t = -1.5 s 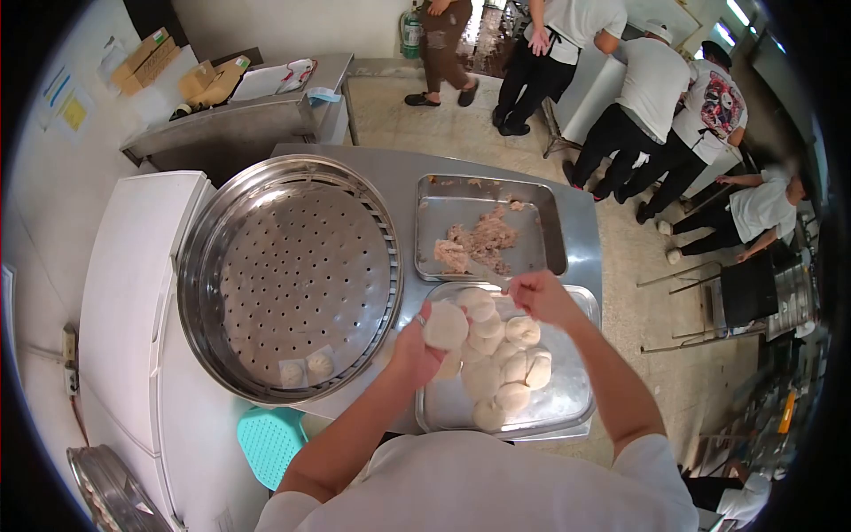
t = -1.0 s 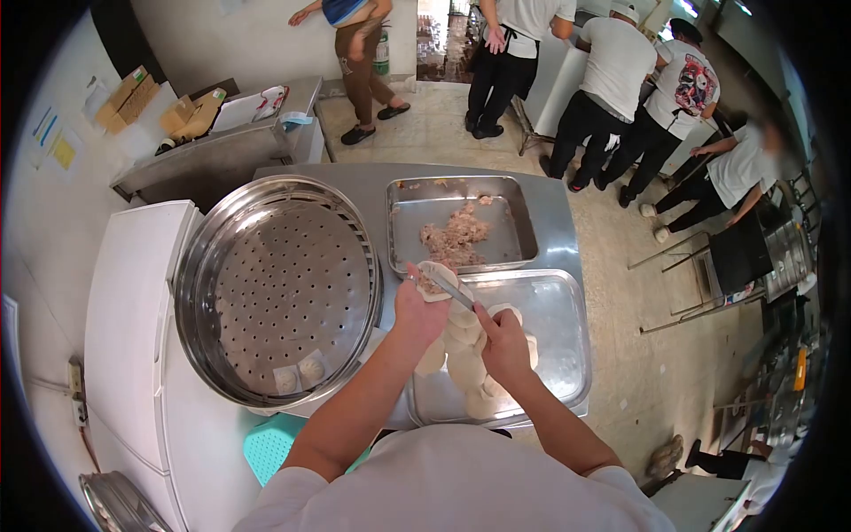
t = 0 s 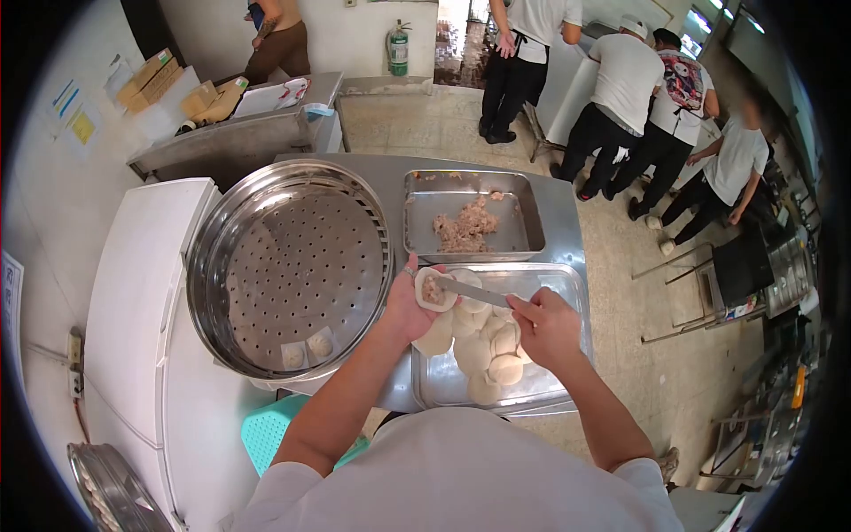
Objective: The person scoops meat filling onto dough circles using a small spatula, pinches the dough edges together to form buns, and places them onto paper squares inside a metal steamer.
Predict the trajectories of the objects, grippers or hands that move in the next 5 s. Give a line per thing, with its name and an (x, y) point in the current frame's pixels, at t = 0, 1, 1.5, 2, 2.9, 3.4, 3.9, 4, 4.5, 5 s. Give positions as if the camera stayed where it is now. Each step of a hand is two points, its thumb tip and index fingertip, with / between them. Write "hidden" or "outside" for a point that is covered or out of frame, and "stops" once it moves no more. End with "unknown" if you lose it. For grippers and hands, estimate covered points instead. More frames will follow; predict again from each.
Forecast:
dough wrapper formed into a bun: (435, 289) (437, 327) (457, 354) (466, 351) (449, 365) (452, 366) (458, 361) stops
small metal spatula: (476, 293) (546, 278) (530, 259) (515, 243) stops
scoop of meat filling: (432, 289) (437, 327) (456, 354) (465, 349) (449, 365) (452, 366) (458, 361) stops
left hand: (408, 255)/(443, 268) (439, 319)/(445, 311) (456, 346)/(463, 338) (462, 340)/(471, 332) (444, 369)/(456, 354) (457, 360)/(463, 354) (463, 358)/(468, 349) (463, 359)/(467, 348) (464, 365)/(465, 344) (468, 360)/(471, 350)
right hand: (519, 313)/(511, 302) (567, 307)/(560, 290) (515, 251)/(516, 249) (497, 348)/(491, 348) (467, 368)/(468, 372) (473, 362)/(469, 361) (474, 359)/(473, 357) (474, 358)/(471, 357) (476, 358)/(471, 355) (482, 359)/(480, 351)

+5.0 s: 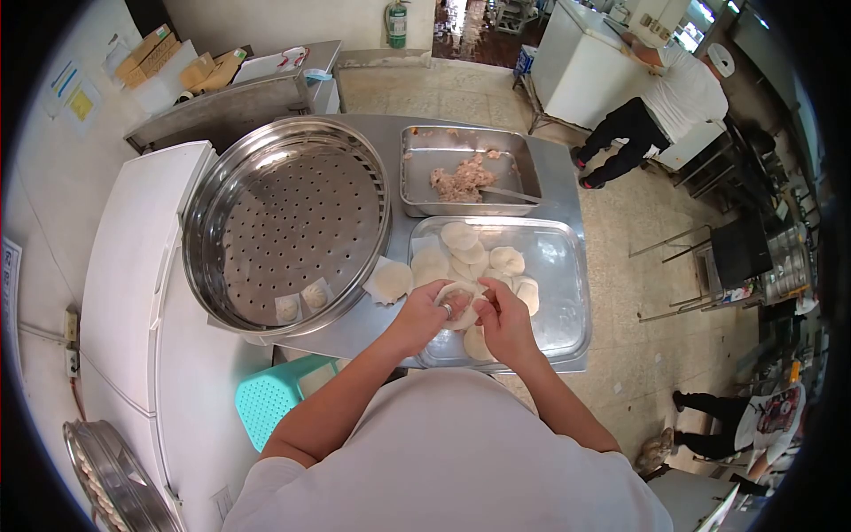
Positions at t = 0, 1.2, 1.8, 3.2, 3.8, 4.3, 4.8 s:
dough wrapper formed into a bun: (460, 305) (401, 310) (365, 323) (427, 306) stops
scoop of meat filling: (459, 305) (401, 308) hidden (427, 305) hidden hidden hidden
left hand: (465, 300)/(468, 293) (401, 302)/(410, 297) (372, 320)/(373, 312) (432, 305)/(436, 310) (434, 304)/(440, 301) (415, 271)/(432, 285) (412, 265)/(431, 290)
right hand: (480, 300)/(477, 293) (422, 302)/(424, 304) (381, 318)/(383, 316) (446, 307)/(448, 303) (443, 308)/(445, 303) stops

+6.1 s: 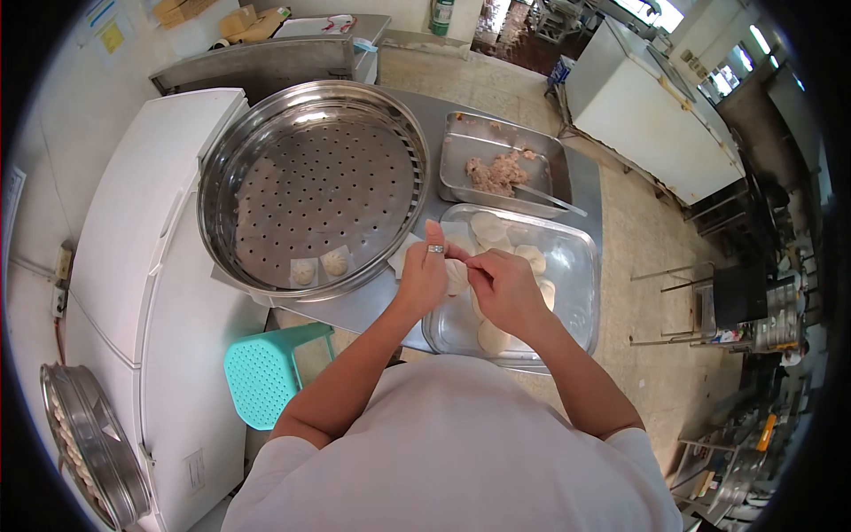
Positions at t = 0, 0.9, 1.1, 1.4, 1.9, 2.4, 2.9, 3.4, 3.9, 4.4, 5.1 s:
dough wrapper formed into a bun: (455, 277) (445, 279) (423, 286) (333, 340) (279, 473) (295, 497) (299, 490) (306, 494) (307, 494) (292, 456) (258, 372)
left hand: (431, 220)/(464, 266) (403, 214)/(457, 261) (377, 237)/(436, 270) (287, 302)/(343, 318) (243, 474)/(281, 449) (263, 508)/(292, 484) (267, 501)/(298, 476) (274, 509)/(299, 479) (271, 504)/(303, 479) (255, 465)/(292, 445) (210, 357)/(272, 353)
right hand: (473, 272)/(474, 273) (465, 281)/(465, 278) (445, 284)/(445, 281) (335, 337)/(329, 336) (278, 477)/(273, 477) (288, 493)/(287, 494) (288, 483)/(289, 483) (297, 492)/(296, 493) (293, 494)/(294, 491) (288, 450)/(285, 452) (261, 364)/(252, 362)

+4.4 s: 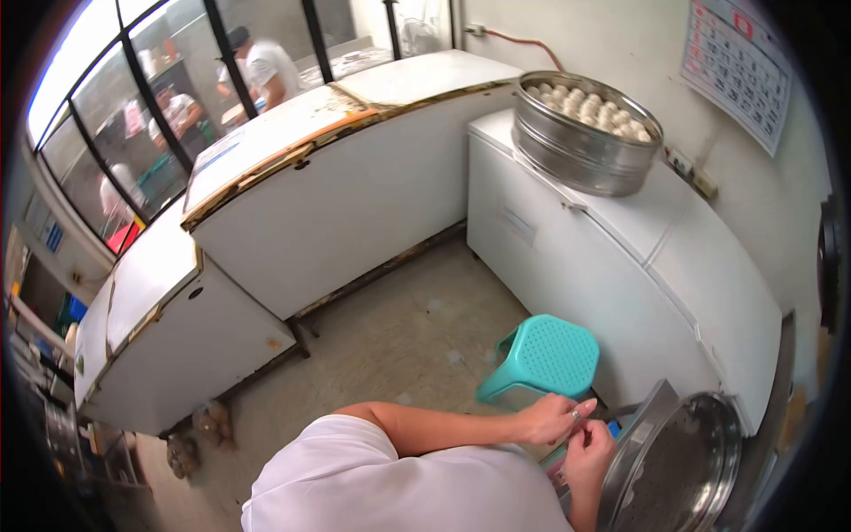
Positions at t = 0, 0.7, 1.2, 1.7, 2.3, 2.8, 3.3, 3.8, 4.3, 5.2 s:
dough wrapper formed into a bun: (572, 430) (648, 461) (645, 494) (640, 516) outside outside outside outside outside outside
left hand: (594, 402)/(573, 430) (676, 427)/(641, 466) (674, 472)/(642, 501) (664, 502)/(633, 527) outside outside outside outside outside outside
right hand: (577, 429)/(577, 426) (653, 469)/(658, 464) (654, 500)/(653, 502) (632, 527)/(646, 526) outside outside outside outside outside outside

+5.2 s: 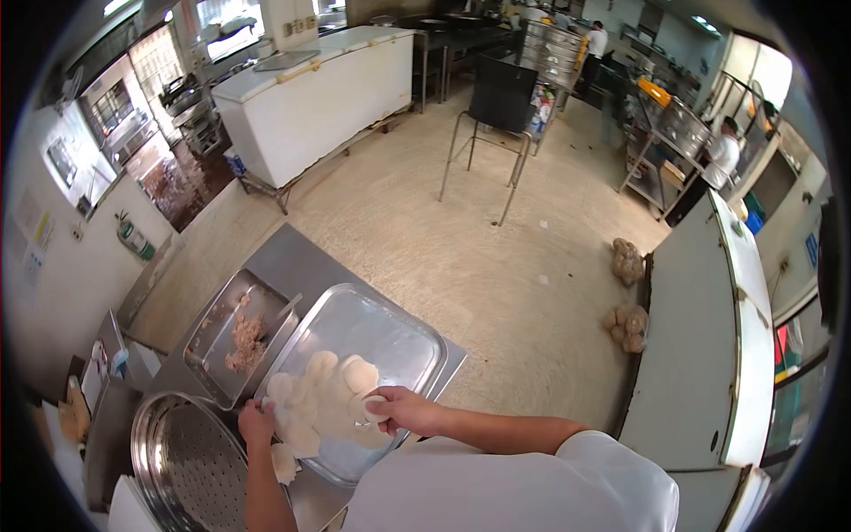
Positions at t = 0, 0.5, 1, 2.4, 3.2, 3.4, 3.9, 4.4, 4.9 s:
dough wrapper formed into a bun: (376, 408) (436, 413) (490, 433) (414, 352) (392, 357) (390, 354) (388, 358) (345, 400) (232, 525)
white paper square: (267, 406) (268, 407) (389, 385) (393, 357) (386, 367) (385, 364) (363, 386) (340, 410) (235, 531)
left hand: (270, 406)/(259, 409) (257, 403)/(251, 407) (387, 377)/(380, 361) (388, 369)/(385, 354) (377, 373)/(376, 352) (374, 370)/(373, 351) (365, 398)/(355, 385) (311, 412)/(338, 398) outside/(220, 520)
right hand: (366, 404)/(361, 406) (431, 408)/(422, 410) (492, 426)/(481, 423) (411, 359)/(411, 341) (394, 366)/(383, 349) (393, 364)/(382, 346) (393, 362)/(375, 350) (347, 413)/(332, 395) (235, 531)/(221, 523)

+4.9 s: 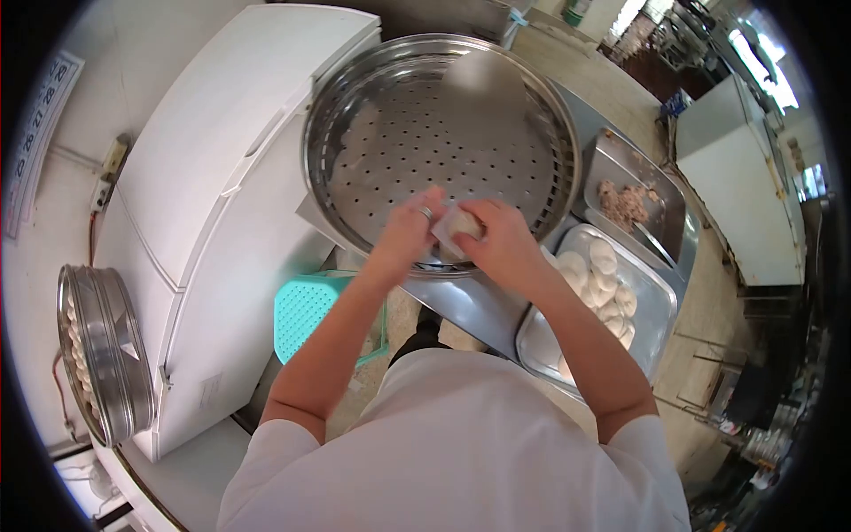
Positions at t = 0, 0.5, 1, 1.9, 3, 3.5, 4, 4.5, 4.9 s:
dough wrapper formed into a bun: (464, 227) (379, 217) (371, 220) (369, 221) (402, 233) stops
white paper square: (452, 231) (377, 225) (369, 228) (368, 229) (405, 234) stops
flat dough circle: hidden hidden hidden hidden (580, 324) (591, 337) (584, 327) (593, 321) (570, 317)
left hand: (431, 193)/(444, 195) (302, 204)/(313, 197) (314, 204)/(325, 197) (319, 211)/(330, 203) (575, 302)/(573, 300) (603, 310)/(604, 317) (607, 326)/(599, 323) (607, 319)/(600, 311) (598, 318)/(590, 309)
right hand: (462, 238)/(463, 211) (382, 225)/(379, 211) (375, 229)/(373, 214) (376, 230)/(375, 218) (589, 331)/(596, 318) (616, 340)/(615, 339) (615, 328)/(609, 329) (622, 327)/(616, 324) (679, 269)/(677, 264)

